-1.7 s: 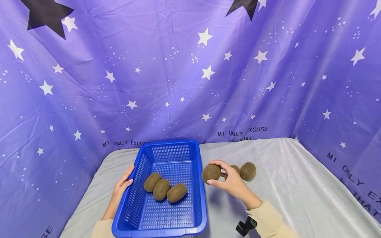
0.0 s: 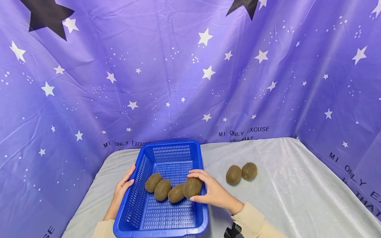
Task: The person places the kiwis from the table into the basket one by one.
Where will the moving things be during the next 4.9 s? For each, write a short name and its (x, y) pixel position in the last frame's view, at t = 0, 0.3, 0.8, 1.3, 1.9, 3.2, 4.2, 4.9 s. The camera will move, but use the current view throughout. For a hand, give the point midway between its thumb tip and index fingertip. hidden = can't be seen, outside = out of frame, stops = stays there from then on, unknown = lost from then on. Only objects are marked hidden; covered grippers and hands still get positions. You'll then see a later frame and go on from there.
brown kiwi: (192, 188) (162, 218) stops
right hand: (191, 189) (195, 186) (214, 183) (229, 178) (245, 173) (256, 167) stops

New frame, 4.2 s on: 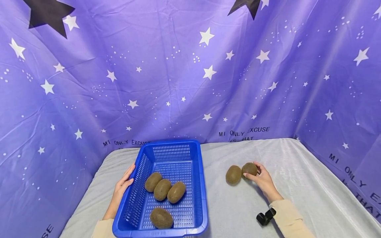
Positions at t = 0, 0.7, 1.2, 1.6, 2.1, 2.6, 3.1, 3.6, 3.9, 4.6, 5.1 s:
brown kiwi: (249, 171) (250, 169) (247, 167) (242, 167) (232, 169) (223, 172) (216, 175) (209, 178) (204, 180) (193, 187) (192, 190)
right hand: (253, 169) (254, 167) (251, 165) (245, 164) (235, 167) (226, 170) (218, 174) (211, 177) (207, 179) (194, 187) (192, 190)

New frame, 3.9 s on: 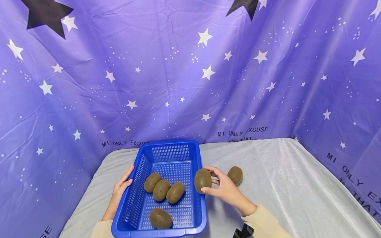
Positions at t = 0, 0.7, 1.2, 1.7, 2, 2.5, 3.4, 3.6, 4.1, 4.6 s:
brown kiwi: (203, 180) (192, 187) (191, 190) (188, 201) stops
right hand: (206, 179) (193, 187) (191, 190) (199, 188) (207, 187) (225, 175) (238, 170) (237, 172) stops

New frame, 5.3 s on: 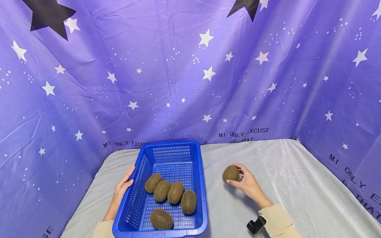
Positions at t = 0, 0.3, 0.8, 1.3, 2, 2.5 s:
brown kiwi: (231, 175) (227, 173) (220, 174) (212, 174) (195, 182) (189, 189)
right hand: (233, 174) (229, 173) (222, 173) (214, 174) (196, 181) (189, 188)

